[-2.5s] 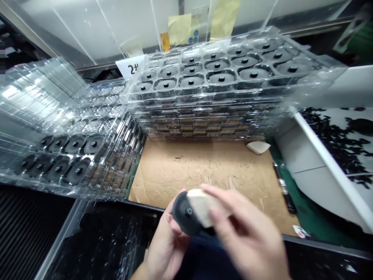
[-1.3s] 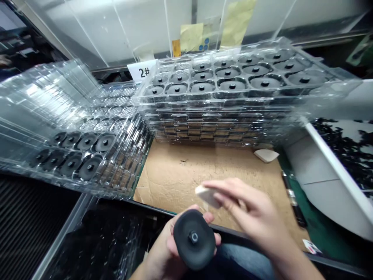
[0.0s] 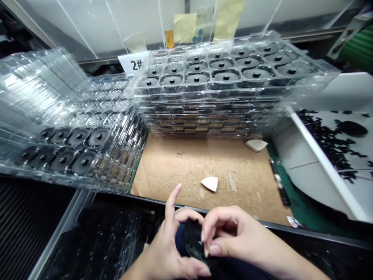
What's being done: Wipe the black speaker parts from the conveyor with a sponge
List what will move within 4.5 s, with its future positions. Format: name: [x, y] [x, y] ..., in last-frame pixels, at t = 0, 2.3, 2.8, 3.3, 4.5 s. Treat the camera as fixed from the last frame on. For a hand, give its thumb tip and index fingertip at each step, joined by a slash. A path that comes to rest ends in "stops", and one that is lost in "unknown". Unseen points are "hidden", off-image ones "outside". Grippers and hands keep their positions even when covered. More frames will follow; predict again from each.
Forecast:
black oval speaker part: [194, 241] [109, 117] stops
black oval speaker part: hidden outside hidden [241, 202] [193, 179]
right hand: [207, 252]/[204, 241] [245, 175]/[232, 175] outside [236, 214]/[237, 154] [214, 183]/[207, 180]

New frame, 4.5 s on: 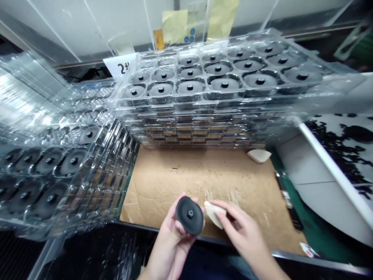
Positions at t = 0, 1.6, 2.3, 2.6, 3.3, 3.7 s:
white wedge sponge: [214, 213] [230, 245] [241, 220] [236, 245] [238, 235] outside
black oval speaker part: [189, 215] outside [203, 253] [189, 249] [203, 250] [207, 275]
left hand: [181, 221]/[185, 196] outside/[220, 251] [193, 261]/[190, 218] [188, 257]/[178, 211] [194, 257]/[189, 213] outside/[197, 236]
right hand: [216, 212]/[207, 206] [240, 258]/[218, 235] [239, 228]/[230, 213] [238, 263]/[224, 246] [239, 249]/[227, 224] outside

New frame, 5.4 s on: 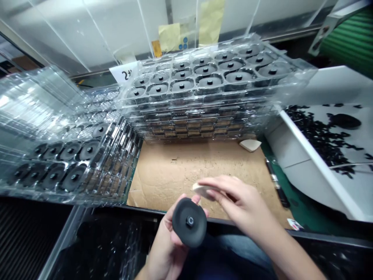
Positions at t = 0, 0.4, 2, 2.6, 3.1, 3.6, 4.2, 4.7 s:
white wedge sponge: [203, 191] [209, 205] [199, 208] [206, 199] [197, 194] [188, 215] [189, 209] [190, 187]
black oval speaker part: [189, 222] [186, 218] [182, 226] [178, 225] [176, 226] [182, 221] [184, 226] [176, 227]
left hand: [181, 237]/[188, 199] [173, 226]/[180, 197] [166, 227]/[185, 201] [160, 230]/[178, 203] [163, 230]/[175, 205] [165, 223]/[179, 199] [165, 233]/[181, 202] [160, 241]/[174, 200]
right hand: [207, 199]/[193, 197] [209, 205]/[201, 198] [210, 207]/[200, 204] [211, 194]/[204, 191] [201, 196]/[187, 195] [204, 216]/[192, 199] [199, 224]/[183, 216] [199, 190]/[188, 186]

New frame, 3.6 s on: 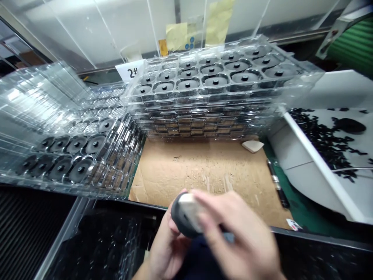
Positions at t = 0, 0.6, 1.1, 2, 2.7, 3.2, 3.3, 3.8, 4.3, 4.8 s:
white wedge sponge: [191, 209] [192, 203] [194, 183] [211, 181] [211, 181] [211, 181] [211, 181] [210, 177] [198, 195] [187, 201]
black oval speaker part: [185, 215] [187, 219] [180, 220] [194, 222] [204, 221] [201, 233] [199, 229] [177, 196] [175, 195] [178, 201]
left hand: [169, 216]/[182, 195] [170, 225]/[184, 198] [165, 231]/[178, 195] [198, 241]/[167, 197] [189, 215]/[195, 232] [186, 206]/[211, 224] [184, 205]/[210, 220] [165, 197]/[178, 186] [171, 199]/[169, 184] [176, 206]/[170, 188]
right hand: [208, 210]/[196, 194] [203, 217]/[187, 209] [203, 186]/[191, 182] [224, 227]/[214, 212] [219, 217]/[210, 236] [205, 216]/[214, 241] [203, 204]/[202, 217] [212, 183]/[210, 173] [201, 187]/[195, 187] [191, 204]/[182, 204]

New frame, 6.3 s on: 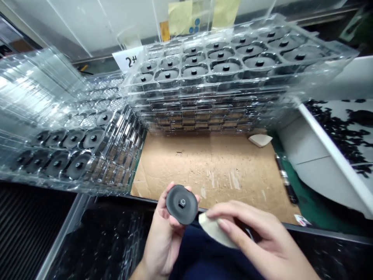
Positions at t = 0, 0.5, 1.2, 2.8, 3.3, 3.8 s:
white wedge sponge: [217, 229] [228, 272] [186, 196] [218, 198] [184, 227] [205, 187]
black oval speaker part: [182, 205] [185, 206] [189, 217] [210, 238] [207, 258] [186, 216]
left hand: [178, 213]/[174, 186] [179, 212]/[178, 189] [199, 221]/[198, 204] [211, 249]/[219, 211] [210, 223]/[214, 206] [163, 206]/[190, 196]
right hand: [211, 223]/[200, 223] [212, 246]/[209, 257] [206, 214]/[189, 204] [222, 199]/[213, 193] [217, 223]/[192, 223] [209, 181]/[202, 176]

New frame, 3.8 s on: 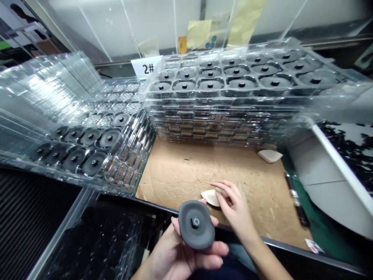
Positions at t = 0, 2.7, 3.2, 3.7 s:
black oval speaker part: hidden hidden [313, 200] [224, 258]
right hand: [217, 192]/[209, 186] outside [297, 202]/[279, 190] [218, 244]/[204, 215]

